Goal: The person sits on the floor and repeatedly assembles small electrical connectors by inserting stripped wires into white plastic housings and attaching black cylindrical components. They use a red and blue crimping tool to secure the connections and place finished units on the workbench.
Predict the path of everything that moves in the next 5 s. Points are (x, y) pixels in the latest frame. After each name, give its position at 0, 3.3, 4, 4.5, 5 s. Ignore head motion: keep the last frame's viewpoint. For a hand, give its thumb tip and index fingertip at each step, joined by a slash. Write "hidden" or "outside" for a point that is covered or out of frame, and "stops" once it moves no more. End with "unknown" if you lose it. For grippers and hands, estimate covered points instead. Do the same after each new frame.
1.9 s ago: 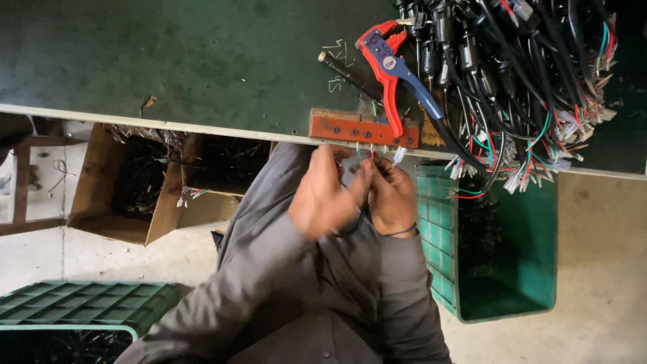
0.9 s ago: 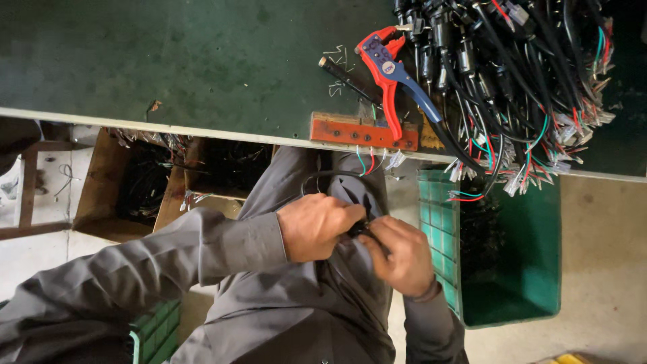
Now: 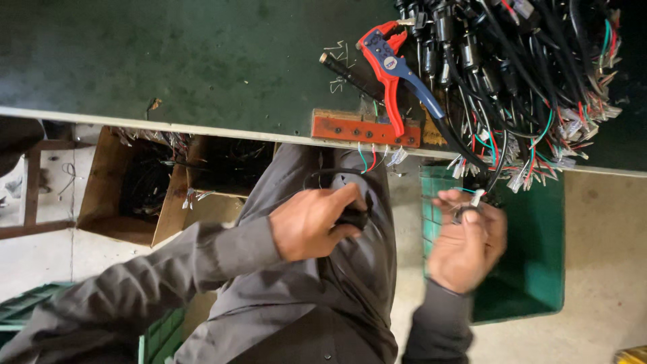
black ignition switch with wires: hidden (343, 216) (349, 195) (344, 195) (345, 201)
left hand: (355, 234)/(358, 204) (354, 176)/(366, 187) (380, 203)/(380, 190) (372, 204)/(375, 185) (372, 211)/(377, 197)
right hand: (463, 214)/(467, 206) (462, 208)/(447, 184) (374, 216)/(371, 227) (395, 205)/(398, 197) (387, 215)/(380, 211)

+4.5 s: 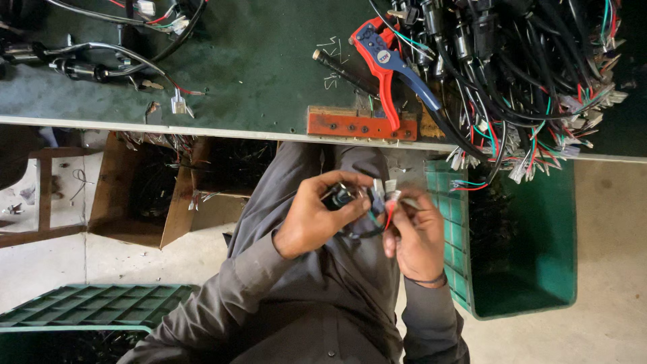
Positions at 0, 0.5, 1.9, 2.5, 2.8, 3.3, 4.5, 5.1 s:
black ignition switch with wires: (340, 197) (341, 202) (326, 167) (327, 166) (330, 163) (329, 160) (337, 162) (337, 158)
left hand: (367, 205)/(369, 186) (367, 212)/(372, 198) (351, 162)/(350, 157) (353, 158)/(352, 157) (351, 152)/(350, 154) (353, 150)/(353, 152) (360, 152)/(362, 162) (366, 150)/(360, 154)
right hand: (392, 206)/(394, 198) (385, 216)/(377, 212) (368, 156)/(371, 167) (365, 150)/(370, 167) (365, 155)/(368, 160) (377, 158)/(386, 154) (391, 159)/(392, 167) (368, 158)/(361, 161)

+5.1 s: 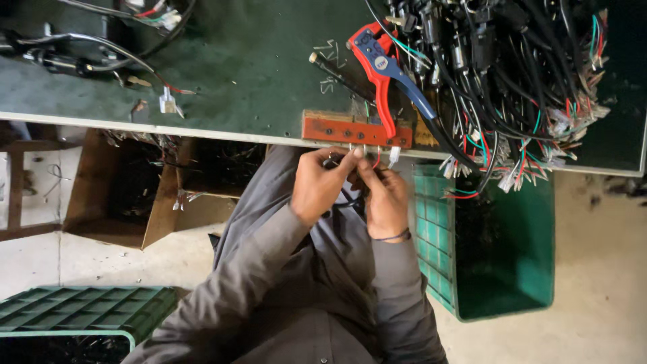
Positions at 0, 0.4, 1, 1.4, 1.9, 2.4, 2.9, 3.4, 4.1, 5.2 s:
black ignition switch with wires: (334, 162) (366, 258) (356, 230) (361, 227) (367, 218) (367, 217) (384, 222) (394, 230) (393, 228) hidden
small key with ring: hidden (391, 268) (375, 233) (385, 244) (403, 220) (391, 223) (409, 233) (421, 240) (417, 240) hidden
left hand: (363, 154)/(357, 158) (367, 282)/(391, 257) (351, 243)/(361, 225) (361, 243)/(371, 222) (362, 232)/(380, 208) (361, 232)/(379, 207) (345, 171)/(338, 165) (367, 154)/(371, 163) (358, 161)/(339, 179) (348, 245)/(342, 221)
right hand: (364, 162)/(356, 165) (371, 161)/(358, 160) (364, 244)/(369, 229) (373, 248)/(386, 236) (407, 223)/(413, 215) (387, 226)/(392, 223) (413, 215)/(404, 231) (425, 220)/(416, 237) (424, 219)/(415, 236) (433, 205)/(411, 201)

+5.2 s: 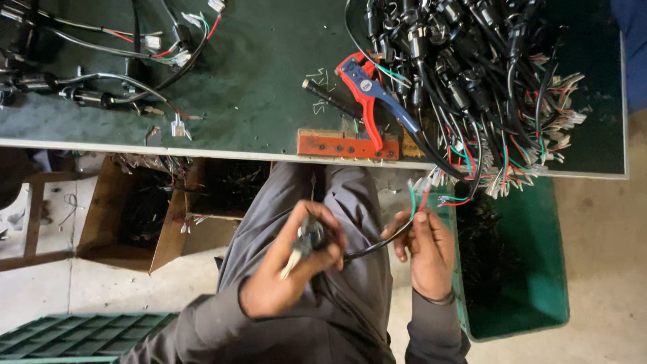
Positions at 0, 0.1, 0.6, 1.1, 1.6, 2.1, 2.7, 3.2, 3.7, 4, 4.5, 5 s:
red and blue wire stripper: (369, 91) (369, 91) (369, 91) (369, 91) (369, 91) (369, 91) (369, 91) (369, 91) (369, 91) (369, 91) (372, 90) (514, 108)
black ignition switch with wires: (311, 236) (307, 216) (336, 207) (333, 203) (336, 206) (344, 209) (347, 207) (333, 207) (340, 234) (332, 225) (310, 221) (306, 233)
left hand: (336, 252)/(331, 230) (331, 230)/(327, 218) (365, 220)/(366, 214) (368, 217)/(358, 203) (369, 211)/(366, 209) (375, 216)/(376, 215) (375, 223)/(373, 223) (363, 224)/(358, 216) (363, 244)/(369, 208) (354, 226)/(356, 212) (331, 218)/(327, 223) (319, 241)/(301, 232)
right hand: (424, 215)/(403, 212) (424, 216)/(407, 212) (367, 234)/(367, 223) (374, 229)/(378, 217) (375, 228)/(379, 214) (382, 220)/(385, 215) (389, 219)/(386, 210) (410, 203)/(410, 199) (388, 210)/(392, 206) (385, 205)/(387, 199) (367, 120)/(384, 105) (451, 165)/(472, 108)

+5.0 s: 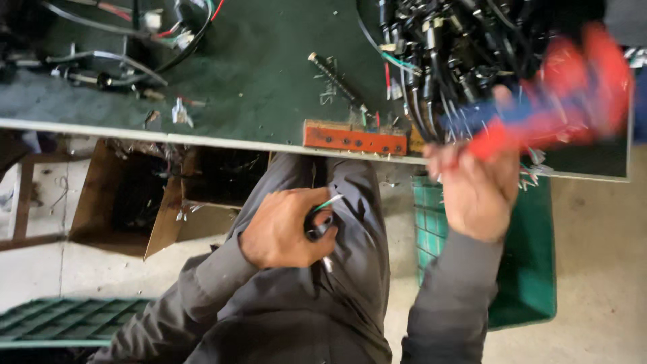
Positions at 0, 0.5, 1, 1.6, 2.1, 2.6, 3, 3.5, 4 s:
red and blue wire stripper: (551, 109) (452, 221) (478, 219) (422, 209) (409, 184) (418, 173) (419, 168) (426, 164) (428, 161)
black ignition switch with wires: (315, 226) (350, 226) (339, 216) (351, 201) (365, 204) (370, 195) (365, 182) (371, 173) (374, 173)
left hand: (328, 235)/(310, 225) (356, 236)/(367, 215) (351, 228)/(358, 222) (368, 193)/(354, 196) (382, 195)/(370, 193) (385, 189)/(382, 188) (386, 177)/(374, 193) (391, 171)/(381, 187) (398, 162)/(388, 184)
right hand: (473, 165)/(497, 106) (381, 216)/(400, 188) (396, 200)/(422, 178) (393, 213)/(384, 201) (426, 206)/(383, 182) (439, 192)/(405, 156) (437, 188)/(420, 142) (446, 184)/(405, 153) (448, 178)/(413, 149)

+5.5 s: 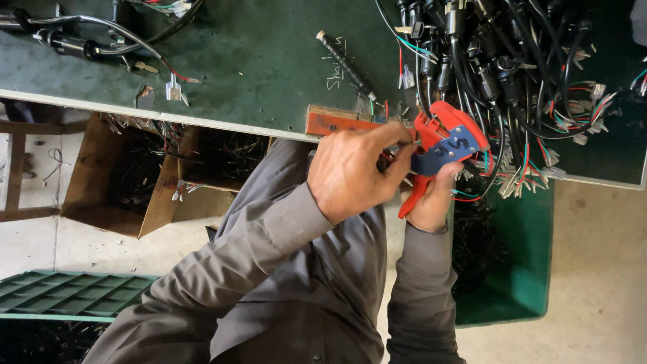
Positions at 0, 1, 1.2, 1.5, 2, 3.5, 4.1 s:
red and blue wire stripper: (441, 154) (450, 124) (439, 111) (439, 129) (475, 98) (430, 168) (451, 162)
black ignition switch with wires: (386, 159) (404, 159) (392, 139) (386, 141) (383, 145) (361, 140) (300, 143)
left hand: (411, 148)/(409, 140) (424, 146)/(409, 145) (414, 130)/(406, 122) (406, 134)/(400, 130) (405, 139)/(404, 135) (380, 141)/(373, 143) (326, 139)/(325, 150)
right hand: (462, 171)/(433, 132) (466, 143)/(433, 126) (467, 131)/(429, 114) (463, 145)/(422, 120) (495, 109)/(436, 101) (426, 186)/(414, 167) (418, 180)/(417, 167)

